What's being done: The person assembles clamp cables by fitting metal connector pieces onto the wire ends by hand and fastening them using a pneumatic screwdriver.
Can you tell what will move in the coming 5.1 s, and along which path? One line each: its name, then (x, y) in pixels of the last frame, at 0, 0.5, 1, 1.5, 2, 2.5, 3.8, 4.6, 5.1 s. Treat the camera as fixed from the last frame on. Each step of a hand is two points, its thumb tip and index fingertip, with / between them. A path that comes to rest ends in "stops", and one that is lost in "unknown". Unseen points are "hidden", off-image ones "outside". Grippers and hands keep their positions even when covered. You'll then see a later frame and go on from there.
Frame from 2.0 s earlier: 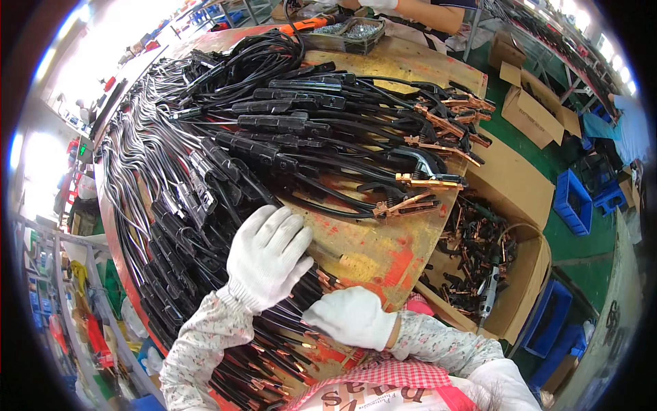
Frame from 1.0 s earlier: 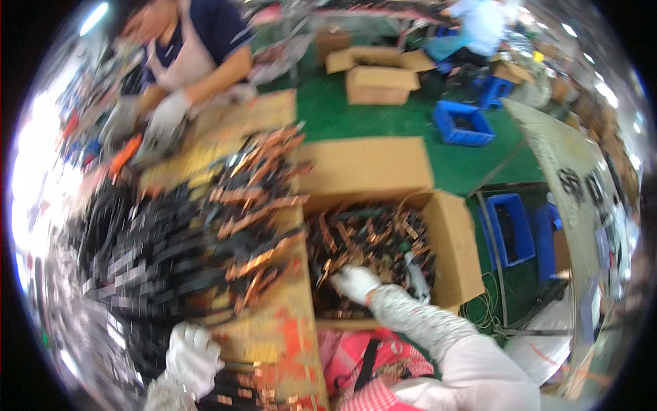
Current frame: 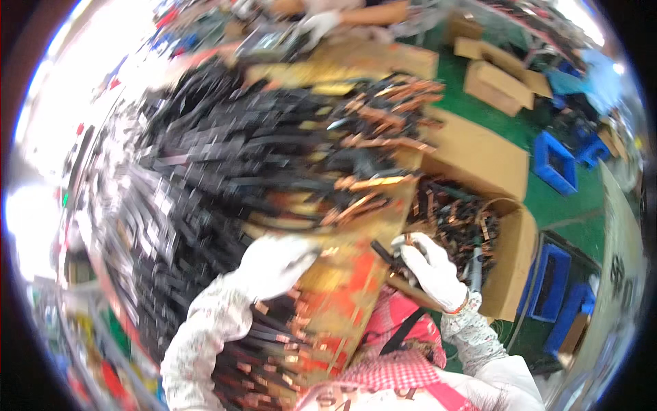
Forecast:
silver pneumatic screwdriver: (475, 269) (475, 269) (475, 269) (475, 269) (475, 269) hidden (362, 237) (304, 267) (455, 217)
copper clamp with black lever: (396, 257) (340, 266) (341, 267) (331, 274) (322, 266) (340, 266) (329, 265) (329, 265) (337, 262)
black cable with handle sleeve: (251, 234) (232, 250) (234, 251) (234, 254) (231, 245) (230, 249) (236, 253) (236, 258) (239, 254)
left hand: (306, 263)/(306, 255) (317, 272)/(322, 260) (316, 274)/(321, 269) (318, 276)/(318, 275) (302, 279)/(299, 270) (316, 281)/(312, 257) (326, 274)/(312, 268) (327, 275)/(314, 267) (319, 265)/(312, 254)
right hand: (394, 253)/(389, 249) (336, 279)/(336, 257) (345, 278)/(337, 258) (335, 281)/(325, 263) (324, 278)/(319, 258) (413, 247)/(426, 215) (343, 245)/(352, 210) (330, 259)/(344, 237) (441, 222)/(440, 218)

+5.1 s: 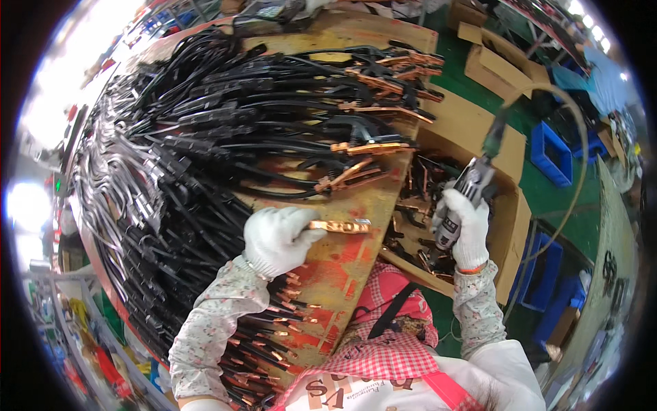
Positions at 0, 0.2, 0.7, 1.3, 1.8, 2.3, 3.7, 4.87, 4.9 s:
silver pneumatic screwdriver: (468, 190) (480, 221) (477, 245) (477, 245) (477, 245) (477, 245) (477, 245) (481, 239) (480, 239)
copper clamp with black lever: (341, 226) (360, 156) (341, 208) stops
copper clamp with black lever: hidden hidden hidden (436, 225) (359, 210) (347, 247) (320, 248) (339, 238) (337, 238)
black cable with handle sleeve: (238, 209) (248, 177) (236, 198) stops
black cable with handle sleeve: hidden hidden hidden hidden (202, 223) (228, 224) (233, 227) stops
left hand: (321, 228)/(315, 216) (326, 174)/(323, 160) (310, 188)/(305, 155) (263, 225)/(265, 214) (259, 260)/(253, 250) (303, 247)/(309, 236) (302, 249)/(296, 252) (312, 252)/(310, 231) (312, 249)/(309, 230)
right hand: (451, 196)/(449, 192) (466, 234)/(473, 238) (399, 221)/(410, 215) (427, 238)/(426, 223) (358, 218)/(349, 204) (341, 257)/(345, 238) (314, 261)/(312, 241) (467, 246)/(473, 244) (467, 245)/(472, 245)

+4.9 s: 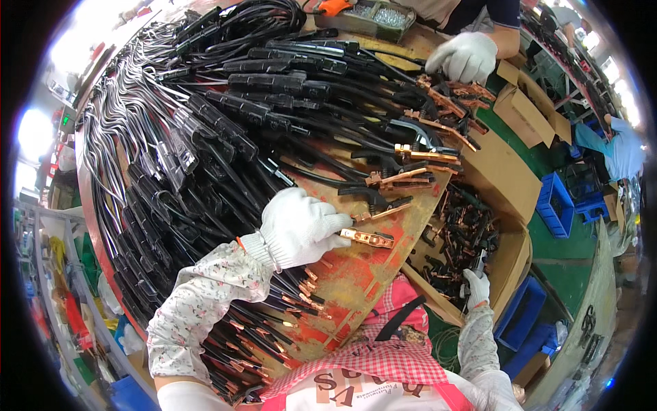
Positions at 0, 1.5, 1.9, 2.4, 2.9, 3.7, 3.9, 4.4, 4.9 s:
silver pneumatic screwdriver: (478, 267) (459, 247) (441, 249) (502, 230) (479, 261) (480, 277) stops
copper clamp with black lever: (366, 238) (366, 235) (369, 236) (369, 236) (401, 160) (401, 175) stops
black cable with handle sleeve: (257, 202) (270, 206) (270, 205) (263, 198) (300, 139) (292, 143) stops
left hand: (341, 245)/(344, 224) (349, 245)/(336, 233) (348, 244)/(336, 231) (339, 236)/(340, 222) (380, 171)/(376, 140) (348, 231)/(325, 230) (305, 230)/(293, 222) (279, 242)/(269, 238) (265, 229)/(266, 216)
right hand: (468, 270)/(471, 270) (384, 266)/(412, 218) (393, 251)/(414, 212) (478, 227)/(472, 215) (465, 267)/(483, 255) (433, 245)/(439, 248) (432, 246)/(441, 238) (412, 247)/(421, 249) (452, 253)/(464, 221)

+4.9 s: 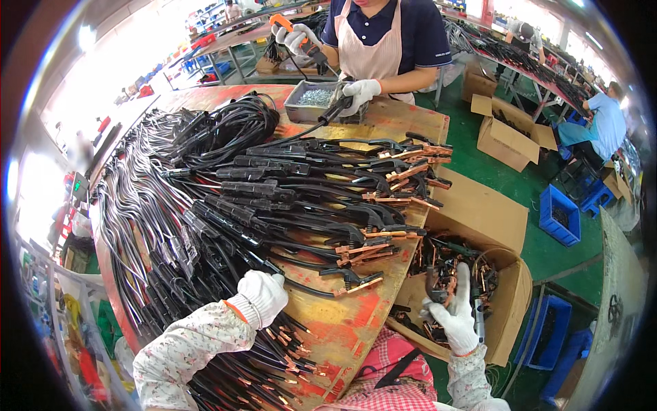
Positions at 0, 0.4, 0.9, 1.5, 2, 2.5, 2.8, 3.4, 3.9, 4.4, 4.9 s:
silver pneumatic screwdriver: (479, 316) (479, 316) (479, 316) (479, 316) (479, 316) (479, 316) (479, 316) (484, 312) (463, 262) (385, 280) (382, 300)
copper clamp with black lever: (443, 293) (342, 301) (370, 297) (351, 314) (338, 319) (338, 315) (333, 313) (353, 306) (349, 309) (343, 309) (344, 310)
black cable with handle sleeve: (234, 269) (235, 268) (244, 276) (258, 287) (255, 290) (257, 285) (260, 283) (261, 280) (259, 284) (258, 289) (265, 289)
left hand: (267, 306)/(267, 296) (281, 316)/(275, 301) (304, 317)/(295, 309) (321, 314)/(325, 306) (318, 320)/(316, 320) (315, 317)/(306, 313) (316, 316)/(309, 311) (328, 318)/(327, 301) (328, 317)/(323, 304) (325, 320)/(323, 306) (331, 318)/(321, 309)
right hand: (433, 306)/(443, 274) (341, 311)/(341, 301) (360, 304)/(361, 292) (343, 325)/(344, 306) (340, 327)/(335, 309) (334, 323)/(330, 305) (327, 321)/(328, 305) (473, 319)/(484, 315) (471, 270)/(446, 244) (359, 284)/(362, 255) (333, 310)/(346, 284)

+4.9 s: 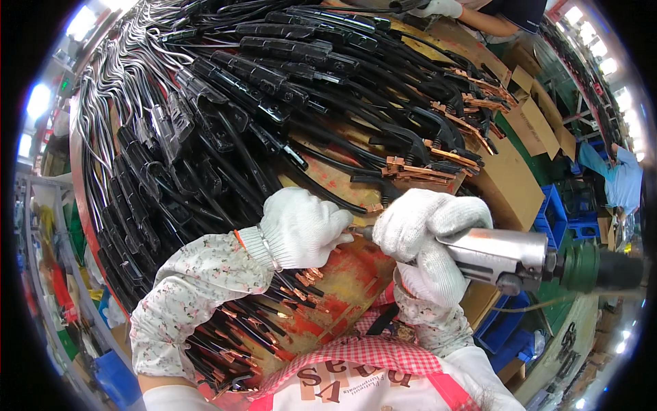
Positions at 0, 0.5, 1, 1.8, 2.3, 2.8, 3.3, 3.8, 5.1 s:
silver pneumatic screwdriver: (498, 257) (491, 265) (520, 226) (473, 262) hidden hidden hidden (470, 274) (470, 274)
copper clamp with black lever: (386, 201) (386, 201) (386, 201) (396, 187) (404, 194) stops
copper clamp with black lever: (357, 232) (359, 234) (367, 233) (420, 160) stops
copper clamp with black lever: hidden hidden hidden hidden hidden hidden (455, 222) (438, 263) (384, 234)
black cable with handle sleeve: (265, 188) (266, 190) (257, 182) (312, 119) stops
left hand: (344, 240)/(334, 226) (343, 241)/(332, 227) (335, 235)/(331, 222) (369, 199)/(380, 170) (503, 387)/(533, 338) outside/(466, 385) (318, 299)/(318, 290) (279, 226)/(274, 215) (332, 213)/(337, 204)
right hand: (410, 250)/(434, 215) (418, 259)/(434, 226) (460, 217)/(454, 197) (458, 266)/(477, 260) (402, 235)/(412, 223) (409, 241)/(413, 236) (470, 239)/(467, 231) (456, 222)/(439, 225) (373, 244)/(377, 215)

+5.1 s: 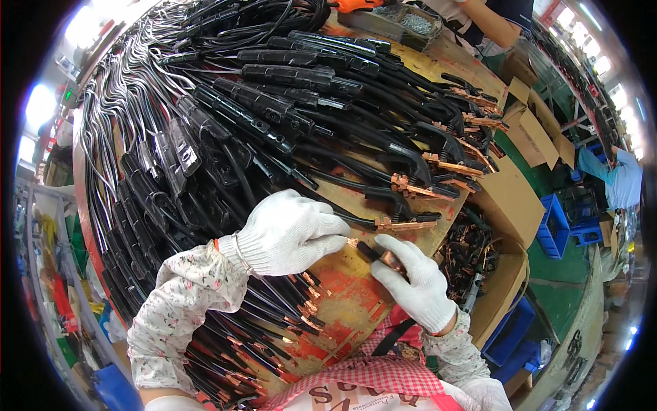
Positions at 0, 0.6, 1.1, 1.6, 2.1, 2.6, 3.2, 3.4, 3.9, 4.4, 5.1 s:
copper clamp with black lever: (388, 260) (354, 251) (349, 251) (352, 251) (350, 254) (347, 246) (343, 246) (344, 246) (345, 261) (337, 253) (340, 262)
left hand: (336, 242)/(341, 233) (335, 253)/(334, 251) (335, 254)/(330, 257) (334, 257)/(334, 251) (334, 258)/(330, 257) (317, 251)/(308, 232) (309, 258)/(297, 246) (313, 258)/(301, 247) (329, 256)/(324, 251) (318, 258)/(301, 249) (317, 261)/(302, 253)
right hand: (377, 271)/(381, 242) (347, 265)/(348, 235) (347, 261)/(344, 235) (348, 264)/(344, 237) (348, 264)/(341, 239) (347, 258)/(343, 231) (339, 257)/(337, 232) (339, 257)/(339, 233) (342, 273)/(339, 245) (335, 263)/(336, 236) (340, 271)/(336, 245)

